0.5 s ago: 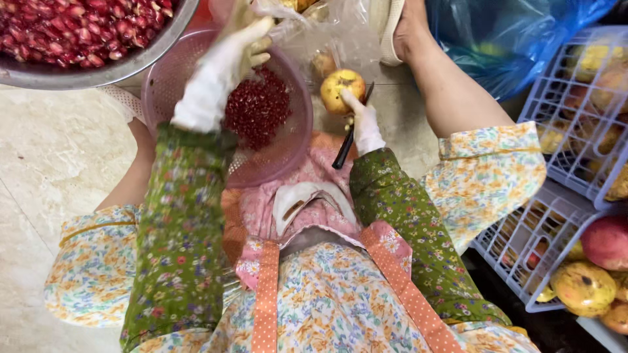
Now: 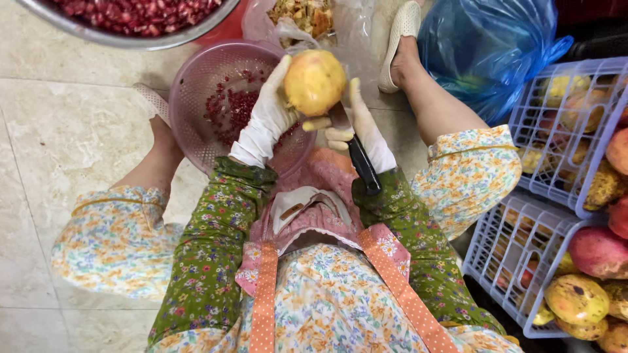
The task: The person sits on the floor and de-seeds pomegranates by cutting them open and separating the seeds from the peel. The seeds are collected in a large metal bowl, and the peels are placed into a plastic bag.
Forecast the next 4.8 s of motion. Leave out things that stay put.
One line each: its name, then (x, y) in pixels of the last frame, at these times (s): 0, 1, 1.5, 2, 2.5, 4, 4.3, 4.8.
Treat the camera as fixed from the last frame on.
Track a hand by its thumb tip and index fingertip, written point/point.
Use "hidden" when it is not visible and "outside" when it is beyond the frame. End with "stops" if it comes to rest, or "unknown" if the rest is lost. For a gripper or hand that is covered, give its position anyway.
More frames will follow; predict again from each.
yellow-red pomegranate: (315, 82) (274, 99) (265, 102) (265, 105) (265, 116) (270, 116) (273, 122) (264, 119)
black-handled knife: (353, 145) (320, 131) (290, 137) (312, 163) hidden hidden hidden (316, 141)
left hand: (281, 56)/(311, 57) (240, 76)/(281, 76) (233, 95)/(257, 85) (260, 103)/(242, 81) (236, 93)/(273, 101) (241, 98)/(270, 102) (250, 103)/(275, 104) (239, 110)/(260, 104)
right hand: (340, 89)/(312, 97) (288, 113)/(292, 81) (284, 138)/(295, 89) (280, 124)/(294, 92) (299, 134)/(292, 101) (303, 134)/(296, 100) (290, 118)/(289, 92) (309, 90)/(310, 119)

